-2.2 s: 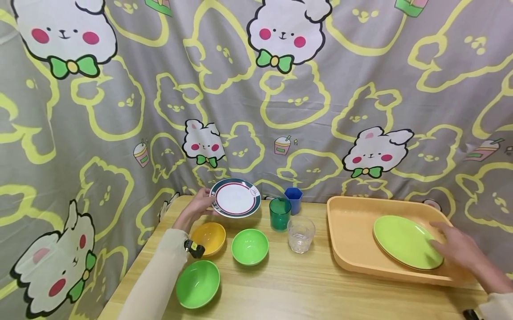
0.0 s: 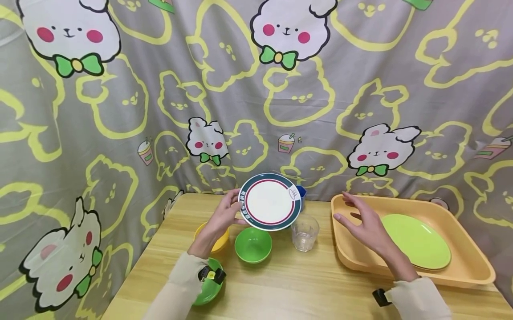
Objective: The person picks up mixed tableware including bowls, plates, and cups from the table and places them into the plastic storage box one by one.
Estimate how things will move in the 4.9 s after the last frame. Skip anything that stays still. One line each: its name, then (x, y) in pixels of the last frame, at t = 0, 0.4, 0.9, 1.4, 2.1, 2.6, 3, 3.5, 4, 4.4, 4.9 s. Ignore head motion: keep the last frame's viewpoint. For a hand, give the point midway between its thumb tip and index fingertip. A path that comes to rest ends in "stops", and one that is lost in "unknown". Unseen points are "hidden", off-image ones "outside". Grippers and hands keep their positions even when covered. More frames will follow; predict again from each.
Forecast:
white plate with dark teal rim: (270, 202) (279, 203) (289, 206) (297, 211) (300, 213) (306, 213) (317, 210) (339, 208) (360, 208) (374, 210) (390, 214)
left hand: (243, 198) (252, 199) (262, 202) (270, 205) (274, 209) (276, 210) (269, 211) (253, 212) (240, 211) (232, 211) (224, 214)
right hand: (341, 205) (329, 206) (323, 205) (324, 209) (328, 209) (334, 207) (345, 204) (368, 202) (391, 202) (405, 204) (423, 206)

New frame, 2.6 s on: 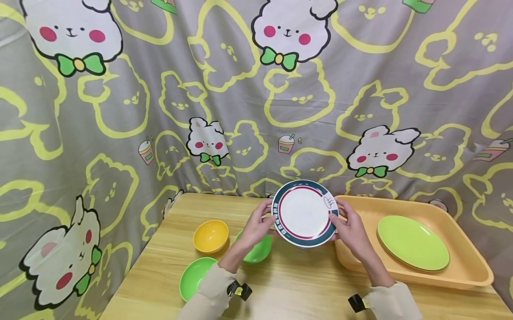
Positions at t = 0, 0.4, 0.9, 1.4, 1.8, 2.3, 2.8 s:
white plate with dark teal rim: (305, 213) (317, 211) (338, 209) (359, 208) (373, 211) (389, 215) (404, 222)
left hand: (276, 210) (269, 211) (253, 212) (240, 211) (232, 211) (224, 214) (219, 215)
right hand: (333, 208) (345, 205) (368, 203) (390, 203) (404, 205) (422, 207) (437, 209)

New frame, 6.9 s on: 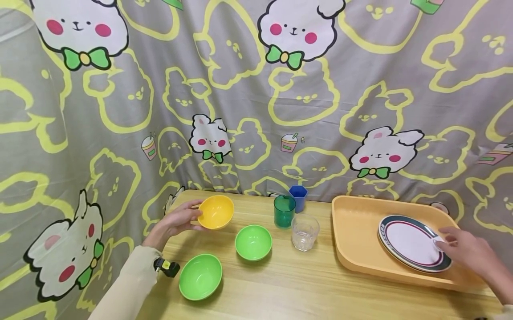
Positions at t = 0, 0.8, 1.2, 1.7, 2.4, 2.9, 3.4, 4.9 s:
yellow bowl: (216, 212) (225, 206) (231, 203) (242, 203) (255, 202) (266, 203) (277, 208) (295, 219)
left hand: (205, 209) (214, 202) (218, 198) (229, 198) (242, 196) (254, 197) (265, 201) (283, 210)
right hand: (444, 238) (421, 223) (412, 218) (389, 215) (354, 206) (340, 203) (325, 207) (307, 211)

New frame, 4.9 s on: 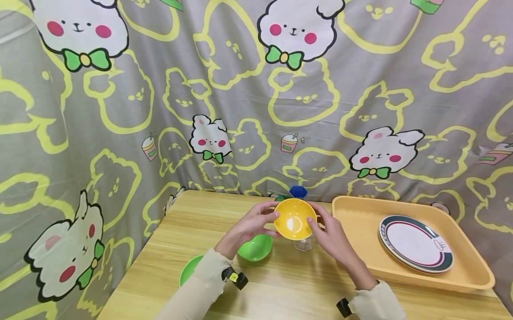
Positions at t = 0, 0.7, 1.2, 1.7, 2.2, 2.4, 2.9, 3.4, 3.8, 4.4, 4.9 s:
yellow bowl: (295, 220) (298, 220) (312, 217) (333, 214) (347, 207) (352, 207) (358, 209) (358, 210) (359, 212) (357, 215) (356, 216)
green bowl: (256, 247) (256, 247) (256, 247) (256, 247) (256, 247) (256, 247) (256, 247) (256, 247) (253, 243) (253, 242) (249, 232)
left hand: (283, 210) (286, 211) (284, 212) (275, 215) (263, 220) (262, 222) (260, 226) (255, 229) (252, 231) (250, 230) (243, 222)
right hand: (307, 212) (312, 210) (328, 205) (347, 202) (363, 197) (368, 197) (374, 200) (376, 204) (376, 210) (374, 214) (373, 214)

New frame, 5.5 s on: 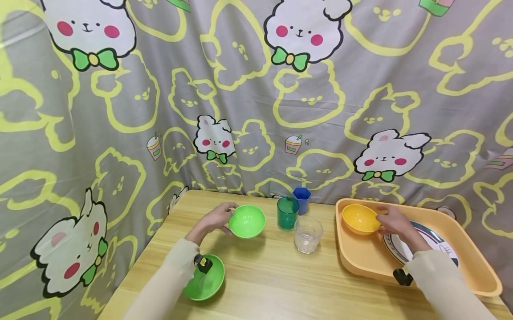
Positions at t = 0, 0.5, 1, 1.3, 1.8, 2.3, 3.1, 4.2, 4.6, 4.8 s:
green bowl: (247, 221) (248, 209) (249, 203) (251, 199) (255, 200) (262, 204) (272, 210) (283, 218) (286, 220) (288, 221)
left hand: (237, 213) (238, 201) (238, 197) (238, 193) (242, 193) (249, 195) (260, 202) (271, 207) (273, 209) (275, 210)
right hand: (380, 214) (382, 207) (372, 201) (361, 200) (347, 199) (338, 200) (315, 208) (297, 212) (300, 214) (302, 214)

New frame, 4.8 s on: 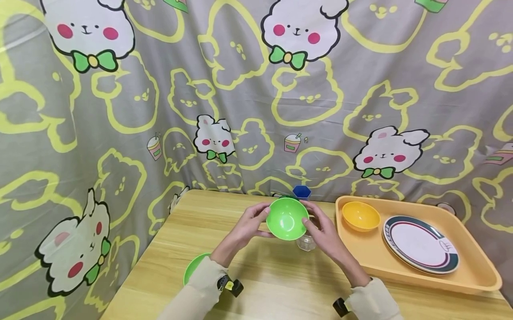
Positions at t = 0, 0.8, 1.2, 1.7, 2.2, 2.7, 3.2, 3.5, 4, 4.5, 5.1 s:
green bowl: (288, 219) (290, 220) (301, 217) (314, 209) (331, 205) (346, 201) (357, 201) (362, 207) (364, 210) stops
green bowl: (194, 268) (194, 268) (194, 268) (194, 268) (194, 268) (194, 268) (194, 268) (194, 268) (205, 275) (205, 276) (213, 264)
left hand: (274, 208) (275, 212) (270, 219) (255, 229) (238, 240) (227, 252) (223, 258) (220, 261) (218, 261) (216, 261) (218, 249)
right hand: (302, 211) (304, 208) (315, 204) (329, 197) (346, 193) (361, 188) (373, 188) (377, 194) (380, 200) (379, 201) (380, 209)

